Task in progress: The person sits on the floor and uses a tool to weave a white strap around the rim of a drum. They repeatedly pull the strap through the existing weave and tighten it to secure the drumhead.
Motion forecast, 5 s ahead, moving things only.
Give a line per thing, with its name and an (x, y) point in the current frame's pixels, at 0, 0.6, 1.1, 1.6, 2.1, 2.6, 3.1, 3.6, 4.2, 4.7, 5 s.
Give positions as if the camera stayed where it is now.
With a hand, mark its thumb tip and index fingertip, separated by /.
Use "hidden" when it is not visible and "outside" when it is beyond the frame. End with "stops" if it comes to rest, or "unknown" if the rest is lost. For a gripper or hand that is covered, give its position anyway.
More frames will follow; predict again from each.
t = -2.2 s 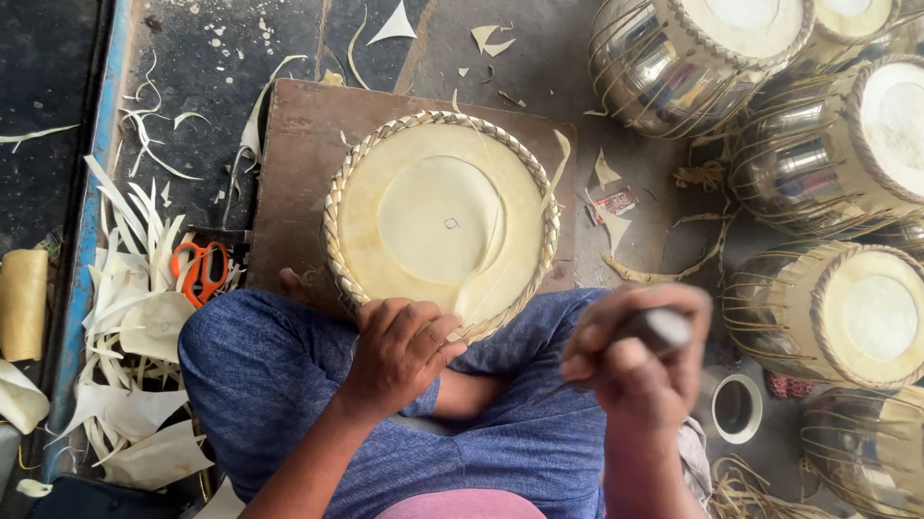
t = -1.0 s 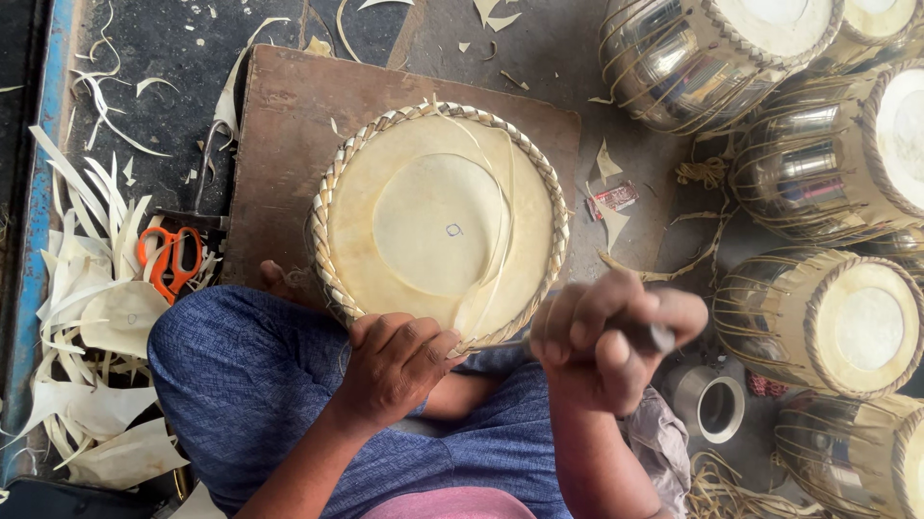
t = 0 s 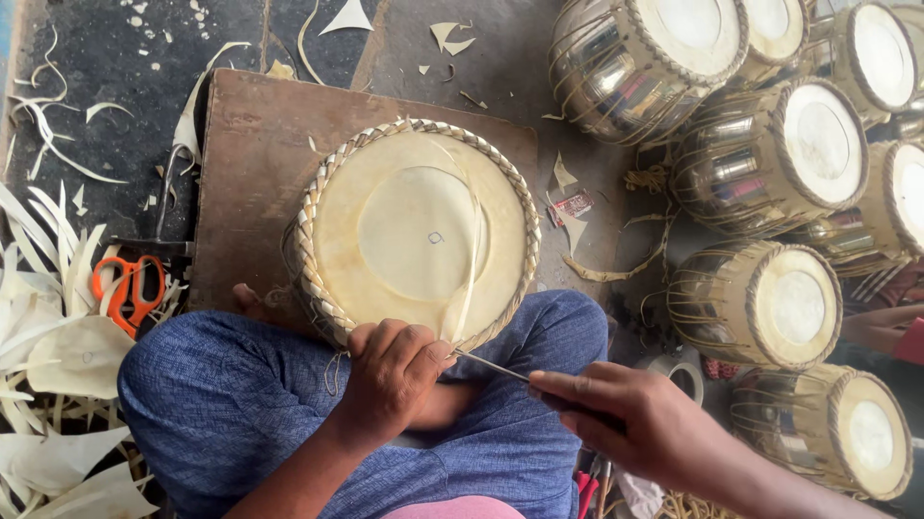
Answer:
awl with dark wooden handle: (556, 394) (548, 399) (532, 413) (484, 403) (480, 419) (466, 419) (487, 443) (498, 458) (498, 458) (473, 417) (469, 410)
white rawhide strap: (469, 274) (469, 274) (469, 274) (469, 274) (469, 274) (466, 265) (484, 406) (467, 390) (474, 350) (438, 287) (425, 286)
left hand: (450, 361)/(449, 350) (450, 364)/(447, 345) (448, 361)/(446, 349) (444, 345)/(444, 328) (448, 363)/(443, 343) (448, 284)/(438, 282) (444, 338)/(452, 339) (425, 296)/(408, 291) (498, 389)/(488, 388) (422, 328)/(397, 339) (410, 327)/(391, 333)
right hand: (571, 421)/(533, 374) (552, 425)/(530, 377) (528, 440)/(516, 392) (489, 418)/(483, 374) (504, 434)/(474, 392) (468, 435)/(462, 379) (497, 365)/(466, 376) (498, 449)/(487, 436) (498, 400)/(498, 392) (453, 429)/(460, 371) (454, 421)/(442, 375)

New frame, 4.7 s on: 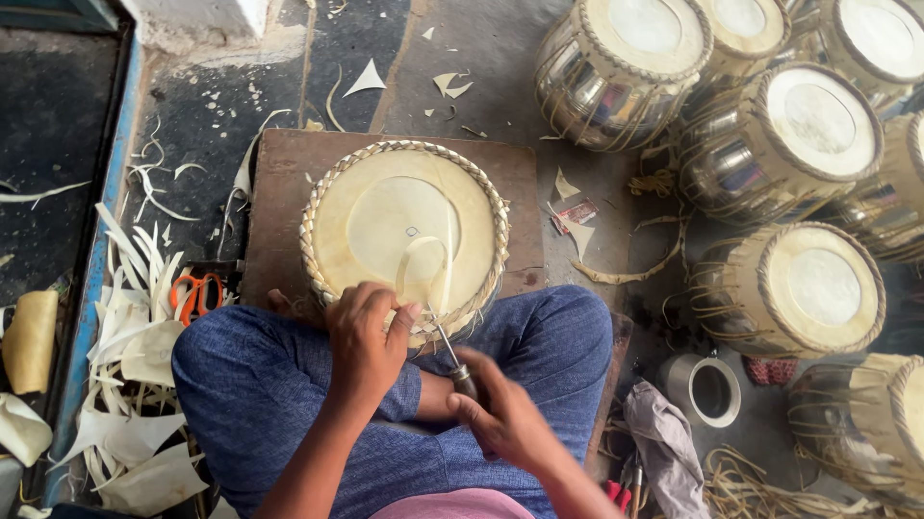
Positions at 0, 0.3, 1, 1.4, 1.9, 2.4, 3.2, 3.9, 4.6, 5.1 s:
awl with dark wooden handle: (465, 383) (465, 383) (462, 384) (463, 383) (456, 382) (449, 370) (449, 370) (449, 370) (470, 374) (533, 260)
white rawhide strap: (422, 259) (411, 259) (412, 257) (420, 255) (434, 270) (462, 340) (479, 364) (462, 342) stops
left hand: (417, 304)/(397, 314) (406, 302)/(391, 308) (415, 298)/(400, 305) (429, 302)/(415, 301) (431, 308)/(415, 307) (430, 308)/(419, 304) (430, 321)/(426, 307) (430, 342)/(426, 327) (337, 307)/(327, 294) (427, 337)/(419, 320)
right hand: (450, 399)/(458, 350) (453, 394)/(446, 359) (452, 392)/(445, 359) (458, 400)/(442, 366) (471, 391)/(462, 377) (503, 357)/(513, 363) (515, 396)/(517, 420) (487, 347)/(488, 366) (495, 385)/(494, 358) (570, 246)/(598, 206)

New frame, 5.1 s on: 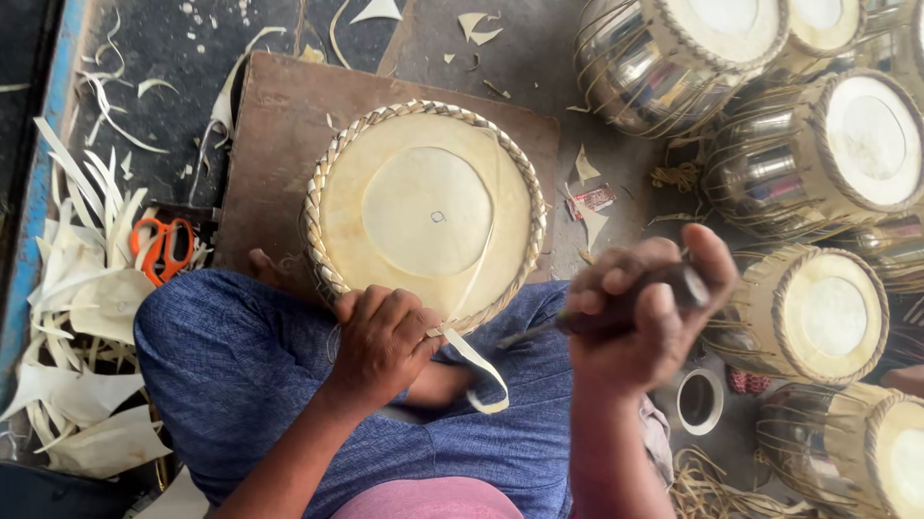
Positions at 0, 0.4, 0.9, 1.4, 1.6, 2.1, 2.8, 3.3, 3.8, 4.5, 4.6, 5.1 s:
awl with dark wooden handle: (614, 308) (561, 243) (571, 282) (555, 379) (526, 401) (487, 406) (508, 430) (508, 430) (508, 430) (502, 410) (503, 412) (475, 400)
white rawhide strap: (484, 368) (484, 368) (484, 368) (484, 368) (484, 368) (484, 368) (473, 340) (493, 340) (494, 331) (467, 303) (467, 302) (453, 270)
left hand: (443, 341)/(438, 324) (448, 339)/(437, 324) (452, 338)/(439, 322) (444, 340)/(439, 319) (448, 335)/(446, 318) (445, 330)/(443, 312) (481, 295)/(475, 285) (473, 303)/(491, 298) (522, 395)/(511, 377) (478, 333)/(452, 343) (477, 333)/(452, 343) (443, 302)/(427, 302)
right hand: (658, 295)/(693, 245) (592, 223)/(620, 188) (593, 266)/(647, 263) (565, 418)/(551, 361) (511, 421)/(519, 373) (494, 404)/(474, 361) (527, 376)/(502, 357) (516, 385)/(501, 383) (531, 398)/(523, 369) (522, 371)/(510, 340) (514, 374)/(503, 341) (469, 398)/(461, 353)

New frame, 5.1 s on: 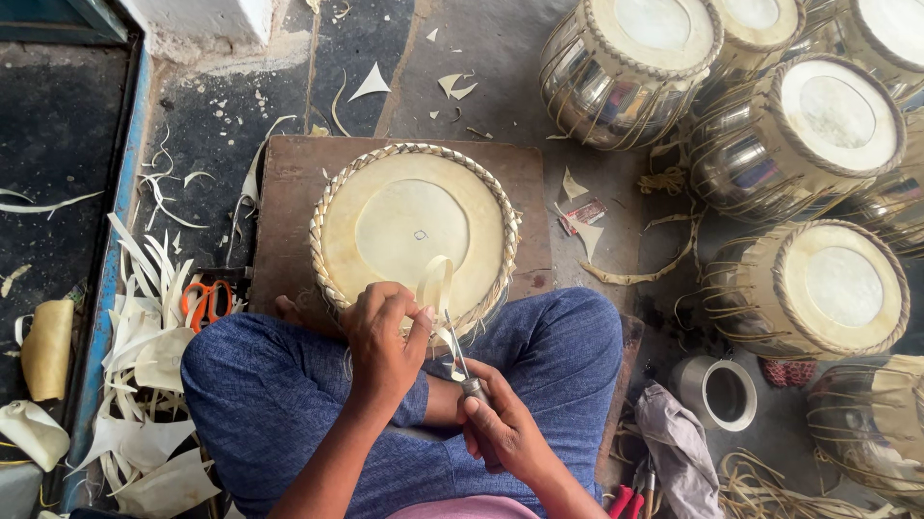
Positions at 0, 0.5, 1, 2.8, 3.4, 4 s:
awl with dark wooden handle: (476, 404) (481, 413) (482, 408) hidden (445, 386) (445, 386)
white rawhide strap: (436, 283) (444, 284) (441, 284) hidden (503, 373) (433, 348)
left hand: (431, 312)/(417, 313) (446, 316)/(435, 319) (445, 311)/(433, 315) (566, 312)/(568, 299) (419, 333)/(424, 305) (410, 351)/(419, 318)
right hand: (468, 401)/(461, 364) (475, 395)/(456, 361) (481, 392)/(455, 359) (537, 440)/(546, 445) (573, 395)/(563, 413) (443, 360)/(453, 359)

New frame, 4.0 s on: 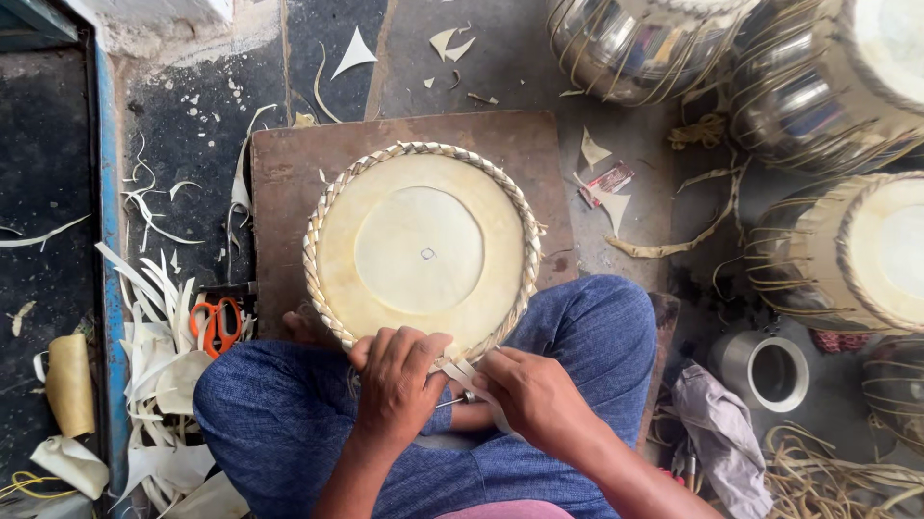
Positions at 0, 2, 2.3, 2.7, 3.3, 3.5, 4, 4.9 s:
metal drum with cream head and braided rim: (422, 254) (436, 262) (436, 278) (424, 276) (406, 268) (404, 269) (395, 266) (399, 276)
awl with dark wooden handle: (469, 396) hidden (792, 375) (534, 316) (510, 300) (514, 302) (511, 270) (506, 284)
white rawhide strap: (469, 379) (406, 57) (406, 120) (429, 72) (474, 120) (479, 115) (483, 109) (444, 60)
left hand: (441, 368)/(448, 335) (356, 203)/(347, 208) (398, 207)/(389, 210) (399, 212)/(397, 212) (402, 212)/(402, 211) (414, 215)/(404, 210) (452, 230)/(403, 211) (457, 236)/(401, 216)
right hand: (478, 380)/(489, 376) (778, 408)/(790, 414) (812, 388)/(799, 358) (528, 340)/(531, 291) (508, 322)/(506, 273) (517, 323)/(503, 277) (525, 303)/(488, 262) (502, 313)/(505, 260)

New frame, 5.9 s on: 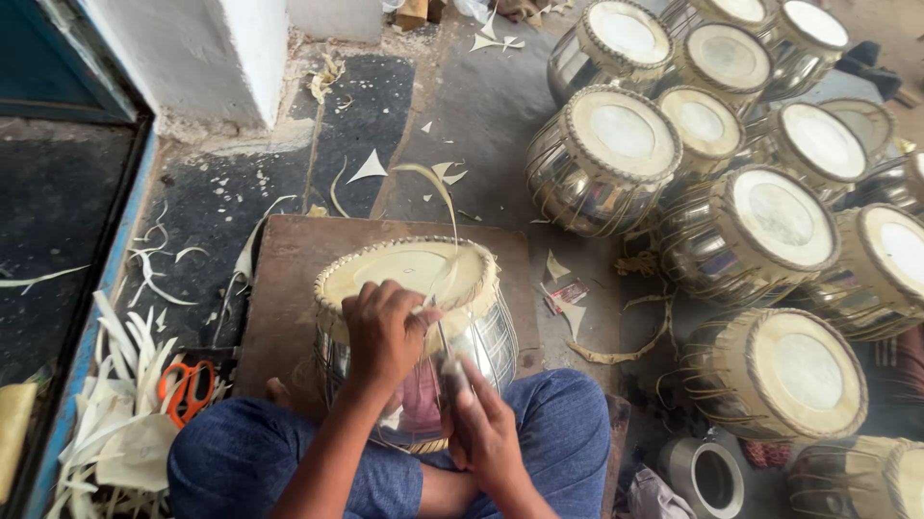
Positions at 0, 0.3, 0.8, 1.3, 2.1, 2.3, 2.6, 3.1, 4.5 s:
awl with dark wooden handle: (455, 379) (448, 416) (454, 442) stops
white rawhide strap: (445, 274) (544, 363) (454, 398) (464, 342) (427, 327) (426, 323) (423, 312) (420, 312) (410, 318)
left hand: (442, 314)/(422, 305) (449, 367)/(432, 356) (425, 384)/(420, 382) (428, 343)/(414, 336) (452, 359)/(443, 357) (443, 357)/(440, 351) (435, 351)/(432, 346) (436, 349)/(431, 351) (442, 358)/(427, 354)
right hand: (465, 397)/(460, 362) (449, 444)/(459, 399) (484, 415)/(462, 421) (497, 412)/(506, 397) (470, 363)/(471, 320) (469, 358)/(467, 331) (475, 356)/(471, 335) (473, 354)/(471, 333) (478, 420)/(492, 401)

